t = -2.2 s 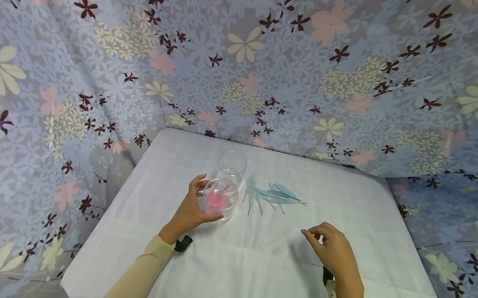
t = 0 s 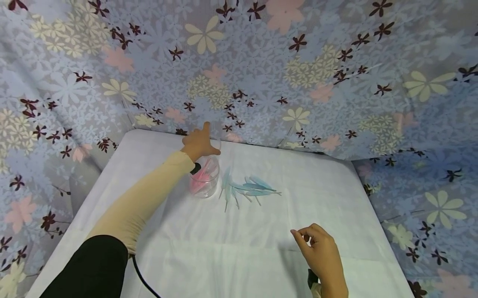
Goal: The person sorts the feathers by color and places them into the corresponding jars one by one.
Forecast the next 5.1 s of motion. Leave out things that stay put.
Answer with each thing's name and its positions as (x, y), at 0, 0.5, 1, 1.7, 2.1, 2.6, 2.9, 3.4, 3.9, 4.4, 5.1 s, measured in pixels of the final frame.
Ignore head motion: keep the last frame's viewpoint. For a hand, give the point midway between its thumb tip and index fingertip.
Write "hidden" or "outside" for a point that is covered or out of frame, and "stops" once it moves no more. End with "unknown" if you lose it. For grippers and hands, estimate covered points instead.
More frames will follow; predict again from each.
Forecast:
clear plastic jar: (210, 147) (209, 123) (184, 181) (214, 235) (216, 233) (220, 227) stops
light blue feather: (256, 193) (256, 193) (256, 193) (256, 193) (255, 185) (255, 180) (248, 191) (225, 217) (218, 225) (216, 232) (221, 233)
left hand: (222, 138) (220, 119) (196, 182) (224, 235) (226, 232) (231, 227) stops
right hand: (298, 234) (293, 230) (290, 205) (285, 193) (286, 193) (291, 187) (284, 195) (255, 211) (241, 219) (233, 224) (274, 191)

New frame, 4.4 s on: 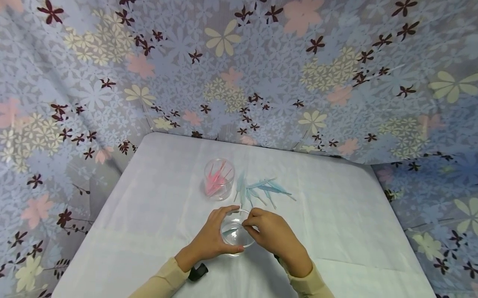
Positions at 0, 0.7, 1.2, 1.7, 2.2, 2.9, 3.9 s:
light blue feather: (276, 186) (276, 186) (276, 186) (277, 186) (292, 180) (293, 178) (250, 215)
right hand: (250, 227) (290, 194) (299, 197) (301, 197) (316, 190) (318, 189) (282, 213)

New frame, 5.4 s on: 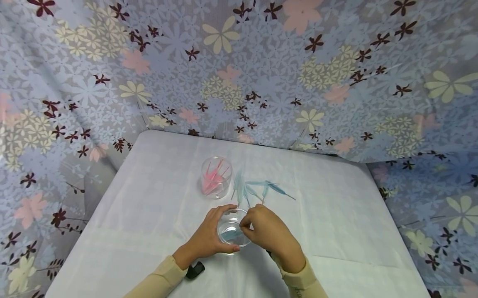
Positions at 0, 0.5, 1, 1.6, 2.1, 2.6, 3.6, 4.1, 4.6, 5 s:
darker blue feather: (279, 190) (279, 190) (279, 190) (279, 190) (279, 190) (290, 187) (269, 200) (251, 210) (236, 219) (232, 223)
right hand: (249, 228) (251, 230) (285, 199) (298, 196) (299, 198) (312, 195) (302, 203) (283, 207) (261, 215) (252, 218)

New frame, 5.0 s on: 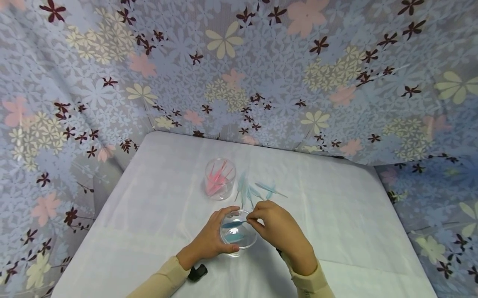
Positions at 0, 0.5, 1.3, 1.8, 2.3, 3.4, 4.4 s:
darker blue feather: (234, 224) (231, 231) (234, 235) stops
right hand: (254, 220) (247, 227) (249, 224) (294, 192) (287, 197) (292, 198) (300, 197)

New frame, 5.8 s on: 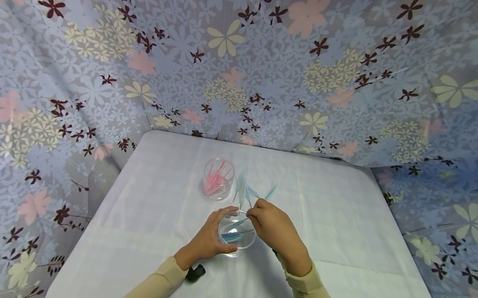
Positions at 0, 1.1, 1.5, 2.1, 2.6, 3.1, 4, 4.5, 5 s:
light blue feather: (253, 193) (253, 193) (253, 193) (253, 192) (255, 190) (267, 186) (254, 217) (238, 223) (233, 229)
right hand: (254, 216) (257, 206) (273, 199) (270, 203) (280, 201) (296, 199) (290, 224) (274, 228) (257, 226)

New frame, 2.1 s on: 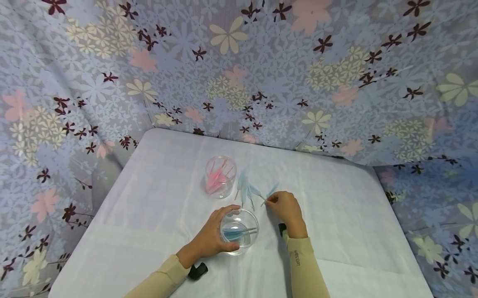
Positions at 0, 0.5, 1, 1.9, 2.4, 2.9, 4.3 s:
light blue feather: (255, 191) (257, 189) (269, 186) (256, 217) (240, 222) (235, 228) (237, 233)
right hand: (272, 201) (282, 200) (299, 198) (292, 224) (276, 227) (259, 225) (271, 196)

